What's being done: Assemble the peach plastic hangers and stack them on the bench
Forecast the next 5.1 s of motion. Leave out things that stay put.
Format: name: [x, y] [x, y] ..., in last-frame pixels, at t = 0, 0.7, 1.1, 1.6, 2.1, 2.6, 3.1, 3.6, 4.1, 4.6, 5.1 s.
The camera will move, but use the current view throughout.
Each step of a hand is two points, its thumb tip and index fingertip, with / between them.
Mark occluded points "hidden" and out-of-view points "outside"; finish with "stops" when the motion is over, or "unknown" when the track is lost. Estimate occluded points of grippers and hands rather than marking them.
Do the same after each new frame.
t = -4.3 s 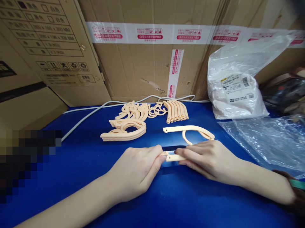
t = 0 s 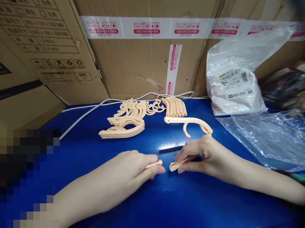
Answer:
peach folding hanger body with hook: [195, 132] [189, 141] [193, 138] [191, 139] [190, 140] [190, 143] [189, 142] [190, 142] [190, 141] [189, 139] [185, 138]
small peach hanger clip piece: [153, 165] [156, 161] [160, 147] [159, 156] [162, 157] [165, 159] [159, 162] [159, 164] [159, 164] [157, 157] [154, 155]
left hand: [164, 168]/[152, 183] [171, 161]/[158, 173] [160, 147]/[155, 160] [165, 160]/[157, 166] [166, 159]/[155, 161] [165, 161]/[156, 163] [163, 162]/[156, 166] [162, 163]/[154, 169] [164, 165]/[157, 170] [161, 157]/[158, 160] [157, 155]/[155, 156]
right hand: [177, 171]/[174, 170] [177, 164]/[183, 165] [179, 157]/[176, 155] [178, 159]/[180, 160] [177, 159]/[180, 161] [178, 162]/[186, 168] [176, 162]/[185, 166] [177, 163]/[185, 167] [178, 163]/[183, 166] [178, 159]/[175, 155] [188, 141]/[183, 140]

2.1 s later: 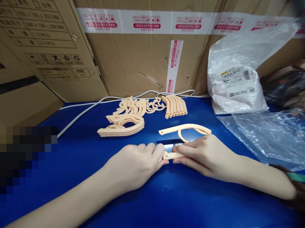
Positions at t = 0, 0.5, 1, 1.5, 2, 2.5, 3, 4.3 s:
small peach hanger clip piece: [163, 156] [165, 158] [158, 161] [159, 163] [159, 163] [157, 156] [154, 154] hidden
left hand: [166, 158]/[155, 160] [165, 160]/[156, 162] [163, 161]/[155, 165] [162, 162]/[154, 169] [164, 164]/[157, 169] [161, 156]/[158, 159] [157, 154]/[155, 155] [151, 154]/[159, 157]
right hand: [178, 158]/[180, 160] [178, 162]/[186, 167] [176, 161]/[185, 165] [177, 162]/[186, 166] [178, 162]/[183, 165] [178, 158]/[175, 154] [188, 139]/[184, 139] [185, 134]/[184, 137]

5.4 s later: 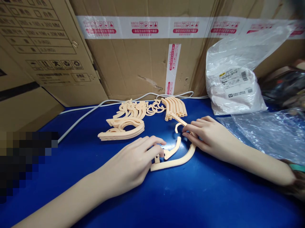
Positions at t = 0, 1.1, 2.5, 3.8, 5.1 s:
peach folding hanger body with hook: [188, 141] [187, 141] [159, 170] [156, 158] [153, 157]
small peach hanger clip piece: [169, 153] [163, 157] [161, 148] hidden hidden
left hand: [149, 156]/[162, 159] [159, 164]/[167, 158] [155, 155]/[157, 153] [167, 172]/[170, 170] [168, 172]/[176, 165]
right hand: [185, 134]/[184, 135] [184, 136]/[181, 134] [177, 177]/[170, 171] [181, 166]/[185, 167] [132, 110]/[136, 108]

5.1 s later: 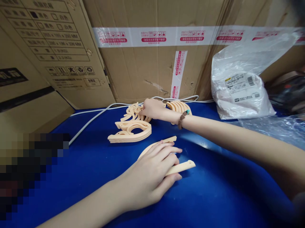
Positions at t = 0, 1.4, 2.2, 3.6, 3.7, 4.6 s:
small peach hanger clip piece: [142, 113] [194, 140] [196, 138] [193, 148] [193, 148] [195, 156]
left hand: [179, 175]/[187, 168] [177, 169]/[180, 166] [176, 165]/[180, 164] [175, 162]/[177, 165] [175, 163]/[177, 164] [175, 167]/[183, 161]
right hand: [140, 113]/[144, 111] [193, 153]/[199, 142] [195, 143]/[189, 146] [194, 152]/[186, 156] [193, 153]/[185, 155] [195, 160]/[186, 153]

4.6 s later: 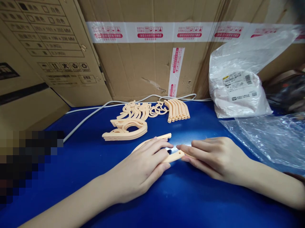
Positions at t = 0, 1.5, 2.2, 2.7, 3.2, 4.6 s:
peach folding hanger body with hook: [153, 155] [152, 156] [152, 156] [150, 158] [148, 159] [151, 161]
small peach hanger clip piece: [188, 155] [191, 157] [191, 161] [189, 167] [185, 173] [192, 171]
left hand: [168, 165]/[177, 159] [168, 166]/[177, 162] [169, 168]/[174, 169] [175, 171]/[171, 169] [181, 172]/[173, 173] [181, 177]/[177, 174]
right hand: [188, 158]/[180, 151] [186, 159]/[178, 156] [185, 164]/[180, 159] [183, 169]/[181, 166] [180, 177]/[176, 168] [183, 183]/[183, 185]

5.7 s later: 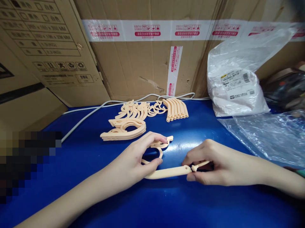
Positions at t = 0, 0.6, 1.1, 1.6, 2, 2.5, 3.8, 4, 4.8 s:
peach folding hanger body with hook: [156, 161] [153, 161] [152, 158] [152, 155] [152, 155] [152, 154] [154, 155] [153, 155] [154, 161]
small peach hanger clip piece: [162, 145] [163, 139] [157, 136] [161, 136] [161, 137] [162, 138] [163, 139] [163, 139] hidden
small peach hanger clip piece: [201, 165] [204, 166] [192, 149] [188, 148] [190, 151] [191, 153] [194, 160] [195, 161] [203, 179]
left hand: [160, 158]/[169, 144] [177, 183]/[172, 170] [173, 173]/[169, 172] [171, 164]/[167, 168] [172, 165]/[172, 166] [171, 165]/[172, 168] [171, 167]/[170, 173] [172, 168]/[168, 176] [160, 154]/[168, 149]
right hand: [189, 181]/[198, 183] [189, 180]/[196, 183] [188, 157]/[184, 154] [187, 151]/[188, 163] [186, 162]/[175, 159] [184, 160]/[174, 161] [185, 162]/[178, 158] [184, 163]/[176, 157] [191, 195]/[179, 179]

